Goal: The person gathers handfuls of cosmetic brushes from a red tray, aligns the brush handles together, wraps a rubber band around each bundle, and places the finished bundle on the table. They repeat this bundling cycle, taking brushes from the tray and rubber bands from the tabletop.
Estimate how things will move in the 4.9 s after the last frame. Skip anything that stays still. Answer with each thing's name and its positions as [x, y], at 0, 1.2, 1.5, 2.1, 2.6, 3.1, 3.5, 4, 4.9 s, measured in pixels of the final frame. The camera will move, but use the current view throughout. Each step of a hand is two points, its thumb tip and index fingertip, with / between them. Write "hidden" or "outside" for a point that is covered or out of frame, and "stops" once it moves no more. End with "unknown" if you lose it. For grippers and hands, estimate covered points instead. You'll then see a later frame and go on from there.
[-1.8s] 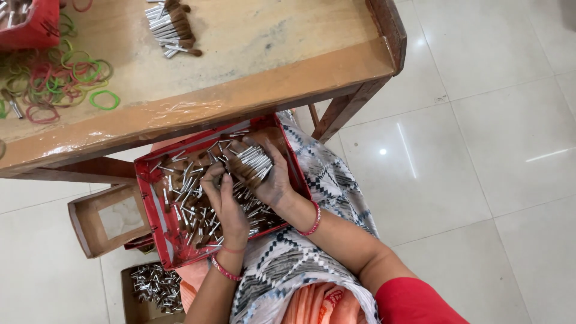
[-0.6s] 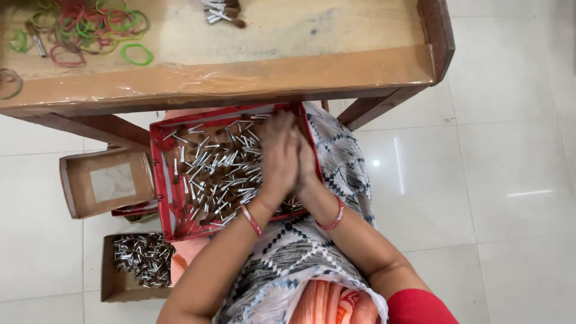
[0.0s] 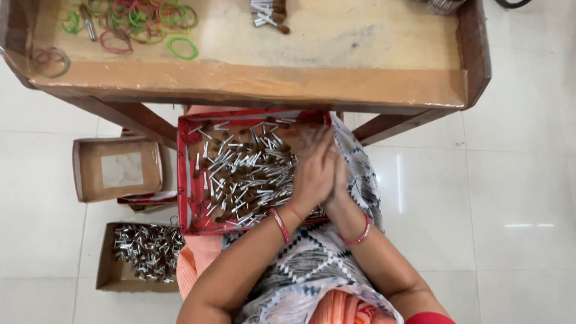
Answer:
left hand: [331, 149]/[331, 127] [321, 150]/[323, 137] [322, 155]/[320, 141] [314, 139]/[314, 125] [317, 142]/[312, 125] [325, 149]/[321, 132] [326, 150]/[324, 133] [329, 149]/[324, 133] [288, 171]/[285, 166]
right hand: [336, 148]/[313, 134] [316, 146]/[295, 140] [315, 147]/[297, 138] [314, 146]/[291, 140] [313, 145]/[293, 137] [319, 148]/[299, 137] [321, 149]/[300, 135] [324, 151]/[305, 136] [325, 144]/[308, 143]

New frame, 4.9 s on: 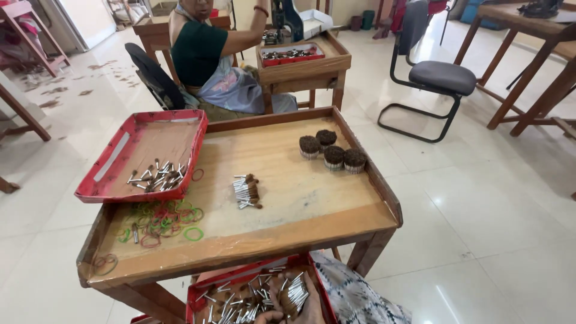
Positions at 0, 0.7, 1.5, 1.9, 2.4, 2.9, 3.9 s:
bunch of small brushes with silver ferrules: [293, 293] [291, 288] [290, 287] [285, 292] [286, 288] [280, 289] hidden
left hand: [281, 303]/[277, 298] [283, 315]/[280, 308] [280, 304]/[271, 297] [258, 276]/[259, 262] [259, 281]/[256, 264] [251, 276]/[255, 260] [308, 279]/[307, 265]
right hand: [303, 266]/[288, 269] [302, 265]/[287, 272] [301, 264]/[287, 271] [292, 277]/[277, 276] [310, 264]/[280, 269] [297, 268]/[272, 268] [308, 271]/[290, 258]

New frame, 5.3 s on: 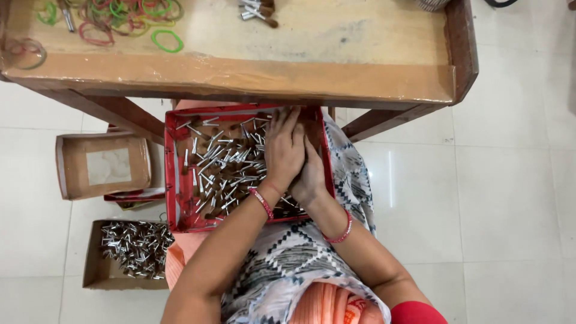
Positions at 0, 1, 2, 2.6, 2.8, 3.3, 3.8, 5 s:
bunch of small brushes with silver ferrules: [299, 162] [291, 167] [291, 163] [295, 162] [297, 161] [296, 167] [297, 167] [291, 152]
left hand: [299, 125]/[297, 107] [289, 130]/[287, 114] [291, 122]/[288, 108] [288, 124]/[286, 109] [294, 128]/[291, 112] [296, 134]/[295, 117] [300, 136]/[299, 120] [280, 182]/[273, 172]
right hand: [308, 137]/[285, 131] [302, 145]/[277, 142] [299, 135]/[276, 132] [309, 141]/[292, 124] [302, 137]/[279, 132] [300, 141]/[277, 137] [304, 138]/[283, 132] [306, 132]/[290, 130]

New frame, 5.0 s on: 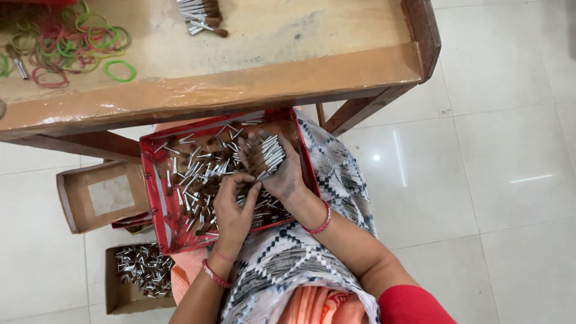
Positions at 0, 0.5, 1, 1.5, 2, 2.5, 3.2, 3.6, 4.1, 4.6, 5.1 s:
bunch of small brushes with silver ferrules: [265, 156] [268, 156] [263, 156] [256, 165] hidden hidden [270, 165] hidden hidden hidden hidden
left hand: [257, 187]/[249, 178] [254, 186]/[249, 182] [259, 177]/[255, 172] [227, 156]/[227, 136] [270, 158]/[271, 140] [266, 133]/[263, 118] [269, 137]/[267, 119] [264, 136]/[264, 121] [264, 134]/[264, 117] [289, 158]/[285, 139] [288, 153]/[290, 136]
right hand: [281, 133]/[263, 134] [284, 136]/[266, 135] [281, 135]/[256, 138] [268, 146]/[254, 147] [277, 148]/[253, 136] [281, 146]/[261, 139] [276, 141]/[253, 141] [290, 152]/[267, 139] [289, 143]/[270, 131] [293, 147]/[265, 133] [292, 150]/[279, 133]

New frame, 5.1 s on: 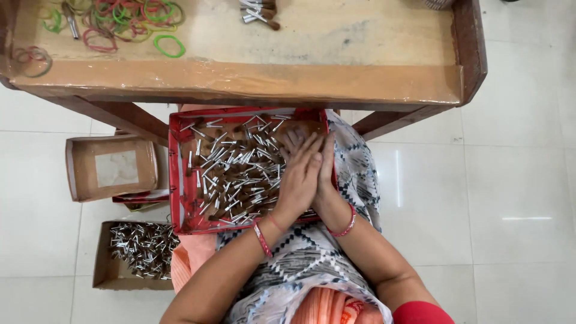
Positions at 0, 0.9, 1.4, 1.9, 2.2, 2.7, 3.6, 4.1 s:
bunch of small brushes with silver ferrules: hidden [302, 156] [300, 156] [306, 162] [302, 159] [281, 166] hidden hidden
left hand: [316, 151]/[319, 135] [302, 131]/[302, 116] [303, 136]/[305, 123] [308, 143]/[311, 127] [303, 139]/[307, 123] [269, 154]/[286, 125] [306, 164]/[310, 141] [290, 155]/[292, 134]
right hand: [318, 148]/[305, 131] [321, 134]/[293, 128] [319, 134]/[291, 131] [323, 136]/[296, 129] [320, 138]/[293, 135] [316, 151]/[281, 143] [324, 146]/[294, 131] [307, 141]/[276, 134]

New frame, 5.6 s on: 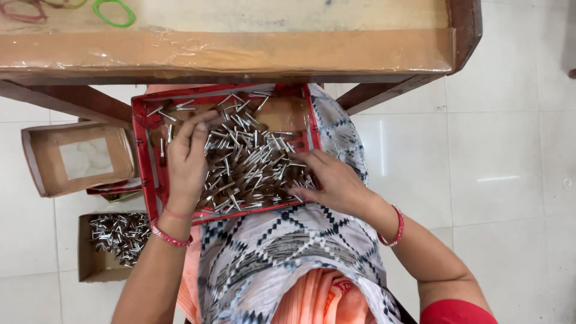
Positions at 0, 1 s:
left hand: [203, 123]/[216, 114] [235, 173]/[236, 162]
right hand: [292, 193]/[294, 154] [266, 101]/[253, 75]

